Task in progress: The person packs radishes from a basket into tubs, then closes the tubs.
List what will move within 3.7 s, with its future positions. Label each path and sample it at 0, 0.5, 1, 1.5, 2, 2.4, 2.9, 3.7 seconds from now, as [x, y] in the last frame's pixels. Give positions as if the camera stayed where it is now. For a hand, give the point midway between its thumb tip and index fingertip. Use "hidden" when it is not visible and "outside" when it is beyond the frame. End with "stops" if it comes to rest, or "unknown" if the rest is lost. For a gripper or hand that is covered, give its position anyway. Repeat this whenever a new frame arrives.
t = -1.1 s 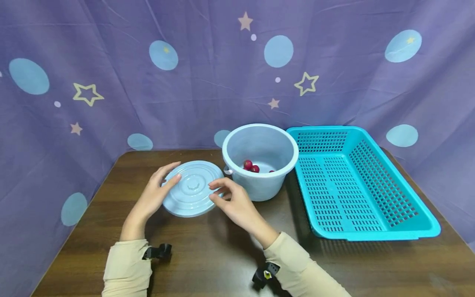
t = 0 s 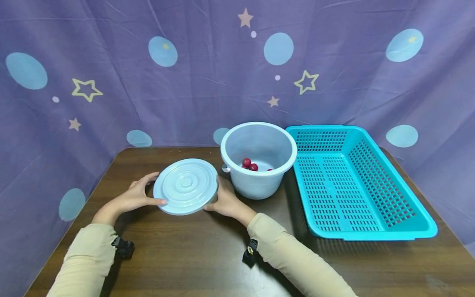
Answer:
light blue round plastic lid: [186, 185] [183, 185] [183, 183] [176, 183] [168, 184] [182, 182] [220, 164] [255, 150]
left hand: [157, 187] [152, 191] [152, 189] [142, 190] [129, 191] [141, 189] [177, 168] [216, 150]
right hand: [205, 189] [201, 191] [201, 189] [199, 184] [196, 188] [212, 190] [250, 174] [283, 159]

